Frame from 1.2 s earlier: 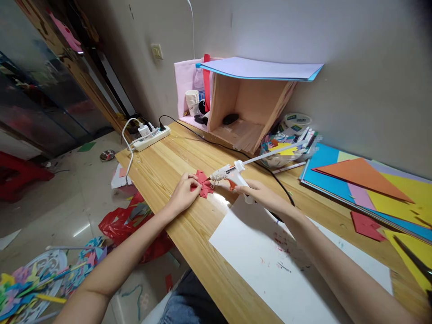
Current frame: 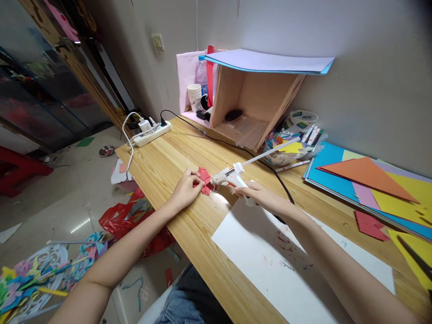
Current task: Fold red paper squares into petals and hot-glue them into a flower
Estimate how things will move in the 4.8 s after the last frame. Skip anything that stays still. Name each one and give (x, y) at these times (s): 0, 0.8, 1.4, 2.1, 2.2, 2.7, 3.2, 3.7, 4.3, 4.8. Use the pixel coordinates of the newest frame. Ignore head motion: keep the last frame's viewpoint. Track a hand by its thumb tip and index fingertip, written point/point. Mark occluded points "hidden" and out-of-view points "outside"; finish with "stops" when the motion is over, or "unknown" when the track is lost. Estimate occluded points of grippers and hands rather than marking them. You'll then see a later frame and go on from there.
white hot glue gun: (232, 176) (235, 175) (240, 171) (244, 169) (244, 169) (244, 167) (239, 154) (227, 148) stops
left hand: (204, 182)/(204, 187) (205, 183)/(205, 187) (205, 184)/(206, 188) (203, 184)/(203, 188) (203, 183)/(203, 188) (204, 186)/(205, 187) (203, 181)/(197, 168) (204, 181)/(200, 176) (204, 175)/(202, 172) (210, 180)/(208, 179)
right hand: (237, 188)/(241, 197) (238, 187)/(236, 196) (241, 183)/(237, 191) (245, 179)/(239, 187) (245, 179)/(239, 186) (245, 178)/(238, 186) (237, 167)/(235, 168) (226, 158)/(227, 160) (243, 163)/(244, 166) (210, 180)/(213, 185)

